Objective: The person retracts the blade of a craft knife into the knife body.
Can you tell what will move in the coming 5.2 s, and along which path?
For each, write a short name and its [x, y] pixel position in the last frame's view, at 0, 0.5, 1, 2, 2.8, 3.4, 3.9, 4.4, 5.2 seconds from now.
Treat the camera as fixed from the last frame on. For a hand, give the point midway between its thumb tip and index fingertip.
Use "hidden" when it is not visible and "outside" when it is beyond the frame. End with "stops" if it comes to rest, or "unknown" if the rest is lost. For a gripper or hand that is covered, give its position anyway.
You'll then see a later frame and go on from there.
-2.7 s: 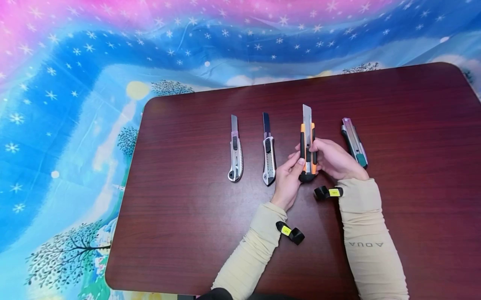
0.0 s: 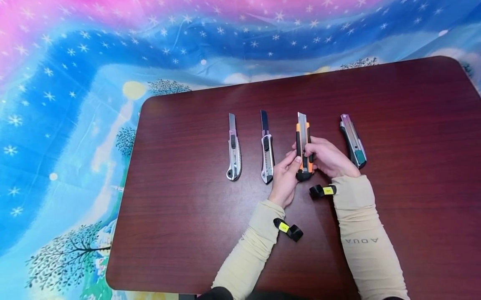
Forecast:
orange and black craft knife: [304, 148] [303, 148] [302, 148] [304, 147] [307, 146] [310, 145] [318, 144] [318, 149] [315, 149]
left hand: [305, 151] [304, 151] [303, 150] [305, 151] [312, 155] [311, 155] [290, 150] [275, 152] [273, 157]
right hand: [302, 150] [302, 151] [302, 152] [305, 148] [306, 146] [309, 145] [318, 142] [318, 148] [317, 149]

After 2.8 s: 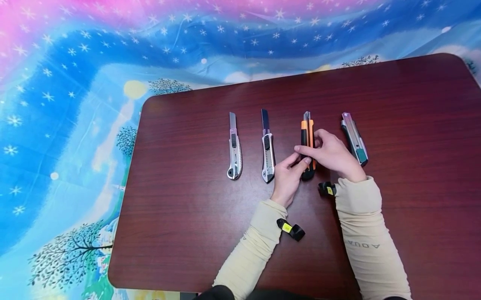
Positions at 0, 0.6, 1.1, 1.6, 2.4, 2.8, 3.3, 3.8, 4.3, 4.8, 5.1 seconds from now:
orange and black craft knife: [307, 145] [311, 144] [319, 143] [319, 148] stops
left hand: [313, 154] [312, 154] [290, 149] [276, 151] [274, 156] [274, 157] [274, 157] [277, 159] [274, 159] [281, 161] [288, 157]
right hand: [307, 145] [310, 144] [319, 141] [319, 147] [318, 148] [319, 145] [319, 143] [322, 140] [322, 136] [297, 137] [288, 137]

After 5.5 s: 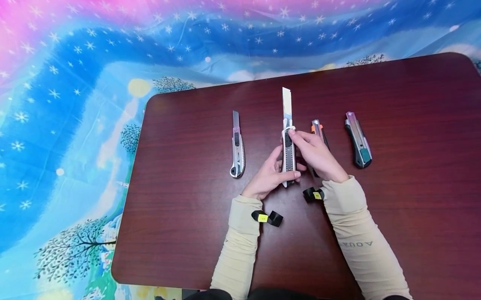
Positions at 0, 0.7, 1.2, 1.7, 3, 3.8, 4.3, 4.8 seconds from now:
left hand: [301, 159] [307, 177] [305, 178] [304, 168] [302, 168] [302, 165] stops

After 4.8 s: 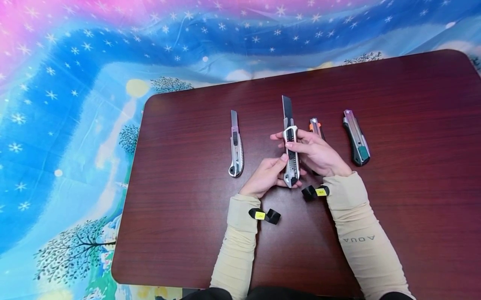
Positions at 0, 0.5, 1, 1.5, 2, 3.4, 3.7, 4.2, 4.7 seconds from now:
silver craft knife with black grip and dark blade: [292, 152] [290, 151] [288, 150] [288, 150] [286, 151] [284, 151] [283, 151] [277, 145] [275, 144]
left hand: [299, 160] [297, 159] [295, 157] [294, 157] [293, 156] [289, 156] [288, 156] [282, 151] [280, 149]
right hand: [283, 141] [282, 140] [281, 140] [280, 140] [278, 141] [278, 144] [277, 144] [274, 151] [272, 151]

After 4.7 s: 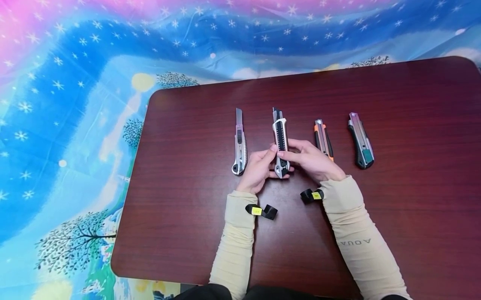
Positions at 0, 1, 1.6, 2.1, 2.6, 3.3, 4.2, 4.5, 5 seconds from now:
right hand: [277, 151] [276, 154] [277, 150] [279, 147] [281, 148] [282, 150] [282, 153] [282, 150] [288, 151]

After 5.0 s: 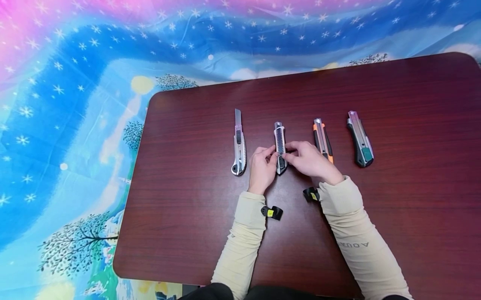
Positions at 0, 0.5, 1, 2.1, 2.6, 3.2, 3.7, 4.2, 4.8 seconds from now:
all-silver craft knife with light blade: [240, 148] [240, 148] [240, 148] [240, 148] [240, 147] [239, 145] [255, 135] [292, 141] [303, 143]
left hand: [278, 149] [278, 148] [250, 139] [242, 147] [243, 147] [243, 146] [259, 139] [294, 145] [305, 153]
right hand: [286, 151] [287, 151] [292, 151] [290, 153] [289, 153] [289, 154] [291, 145] [297, 129] [306, 127]

